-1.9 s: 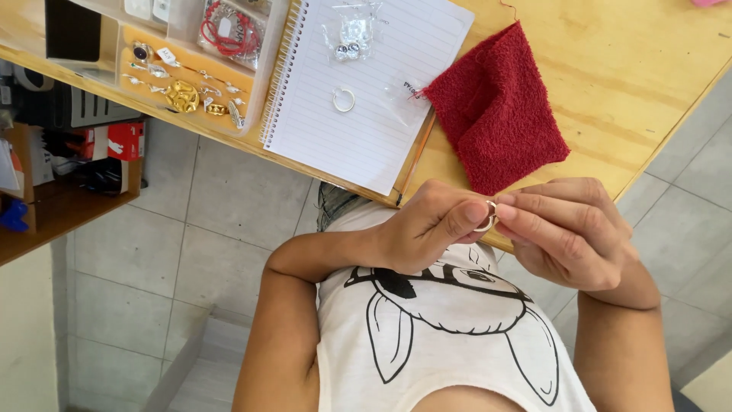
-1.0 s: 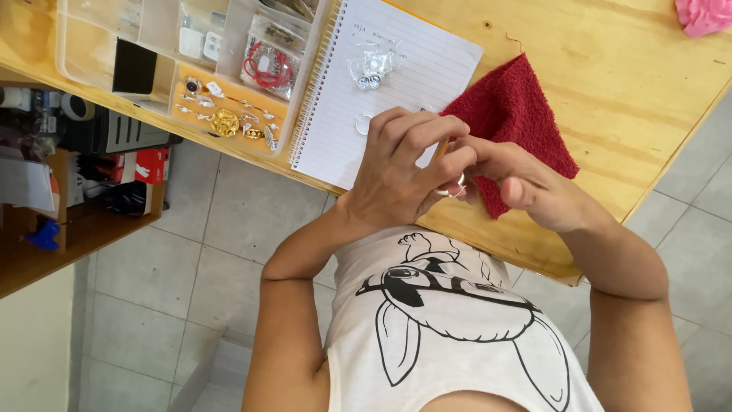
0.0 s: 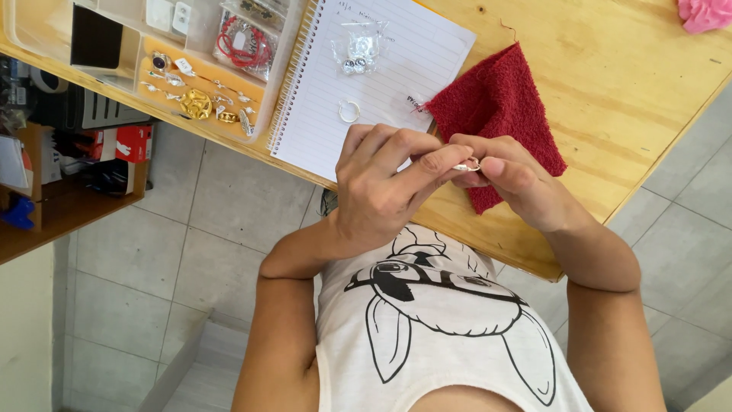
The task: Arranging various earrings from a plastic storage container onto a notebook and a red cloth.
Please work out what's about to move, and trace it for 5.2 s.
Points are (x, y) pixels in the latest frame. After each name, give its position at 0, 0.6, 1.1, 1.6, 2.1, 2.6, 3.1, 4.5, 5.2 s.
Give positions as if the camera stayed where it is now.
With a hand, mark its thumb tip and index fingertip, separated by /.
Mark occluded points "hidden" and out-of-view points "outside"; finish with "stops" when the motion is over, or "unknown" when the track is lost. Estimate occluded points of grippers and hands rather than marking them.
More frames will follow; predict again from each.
silver hoop earring: (468, 166) (468, 172) (416, 148) (349, 109) (369, 109) (394, 108) (427, 108) (363, 118) (369, 33)
small clear plastic bag with black lettering: (409, 108) (409, 108) (409, 108) (407, 111) (406, 97) (404, 122) (369, 141) (348, 122) (325, 62)
left hand: (463, 161)/(466, 150) (465, 168)/(472, 156) (415, 153)/(426, 126) (354, 115)/(340, 89) (407, 116)/(399, 115) (395, 128)/(389, 97) (375, 114)/(341, 117) (239, 92)/(260, 81) (301, 70)/(324, 86)
right hand: (487, 163)/(470, 187) (489, 178)/(467, 194) (496, 158)/(471, 170) (409, 124)/(438, 83) (416, 103)/(410, 78) (438, 105)/(455, 90) (427, 115)/(447, 108) (355, 125)/(373, 103) (362, 22)/(357, 34)

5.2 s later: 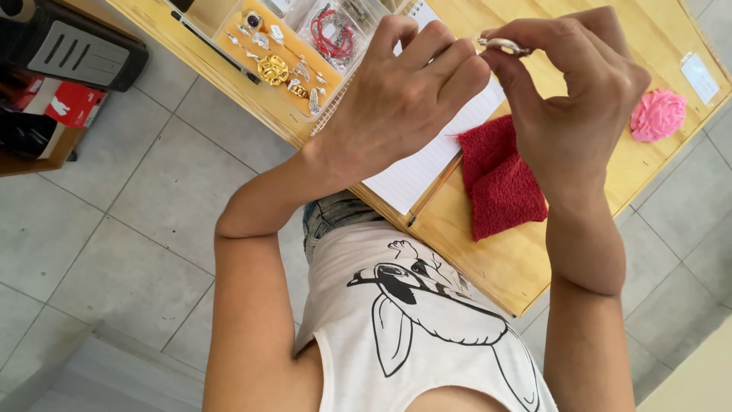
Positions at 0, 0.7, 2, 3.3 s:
silver hoop earring: (502, 46) hidden (487, 106) (422, 126)
silver hoop earring: hidden hidden (485, 109) (422, 128)
small clear plastic bag with black lettering: (503, 46) hidden (494, 93) (422, 122)
left hand: (462, 51)/(464, 72) (491, 52)/(490, 81) (468, 98)/(441, 71) (419, 137)/(410, 127)
right hand: (494, 37)/(497, 43) (573, 40)/(575, 14) (528, 92)/(541, 65) (443, 117)/(448, 115)

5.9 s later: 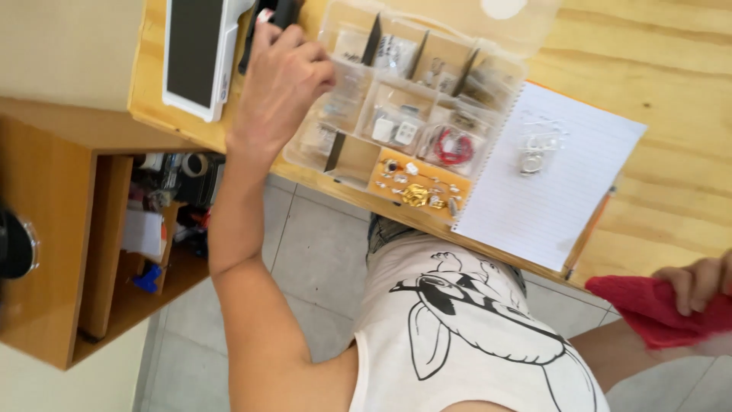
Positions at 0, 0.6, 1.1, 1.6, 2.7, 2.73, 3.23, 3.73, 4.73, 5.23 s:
red cloth: (661, 309) (684, 292) (584, 247) (598, 268) (606, 238) (606, 235) outside (542, 184) (657, 223) (540, 196)
small clear bag with blue earrings: hidden hidden (566, 176) (611, 208) (567, 174) (570, 174) (631, 190) (635, 190) (643, 190) (664, 194)
small clear bag with gold earrings: hidden hidden (545, 207) (585, 245) (609, 194) (612, 191) (618, 181) stops
left hand: (338, 86)/(332, 80) (331, 86)/(322, 80) (540, 183)/(545, 160) (581, 213)/(583, 200) (552, 168)/(566, 162) (557, 170)/(574, 161) (625, 193)/(652, 169) (505, 189)/(575, 169) (612, 194)/(604, 191) (559, 215)/(607, 178)
right hand: outside outside (583, 227)/(613, 209) (601, 241)/(604, 239) (618, 200)/(639, 184) (616, 195)/(637, 178) outside (562, 232)/(574, 179) outside/(716, 201) (560, 229)/(576, 182)

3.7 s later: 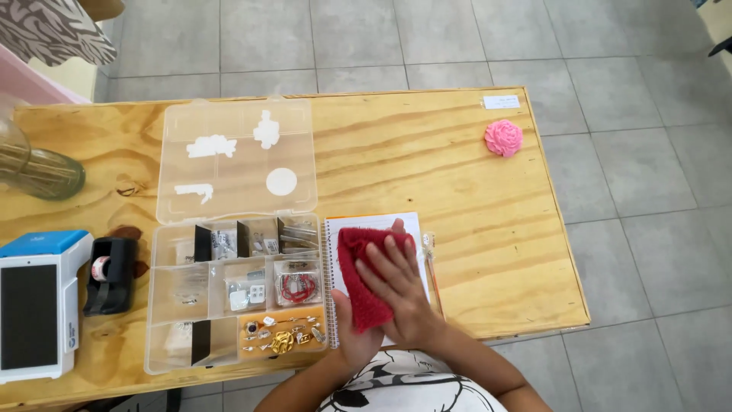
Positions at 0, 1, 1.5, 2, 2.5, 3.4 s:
red cloth: (369, 272) (467, 257) (382, 280) (493, 254) stops
small clear bag with blue earrings: (398, 255) (399, 253) (415, 248) (422, 272) (434, 288) hidden
left hand: (335, 292)/(376, 254) (386, 264)/(379, 264) (365, 294)/(387, 253) (407, 267)/(407, 265) (423, 295)/(419, 288) (417, 322)/(418, 319)
right hand: (377, 304)/(360, 266) (495, 259)/(466, 232) (382, 301)/(372, 265) (483, 245)/(508, 220) (439, 287)/(445, 285) unknown

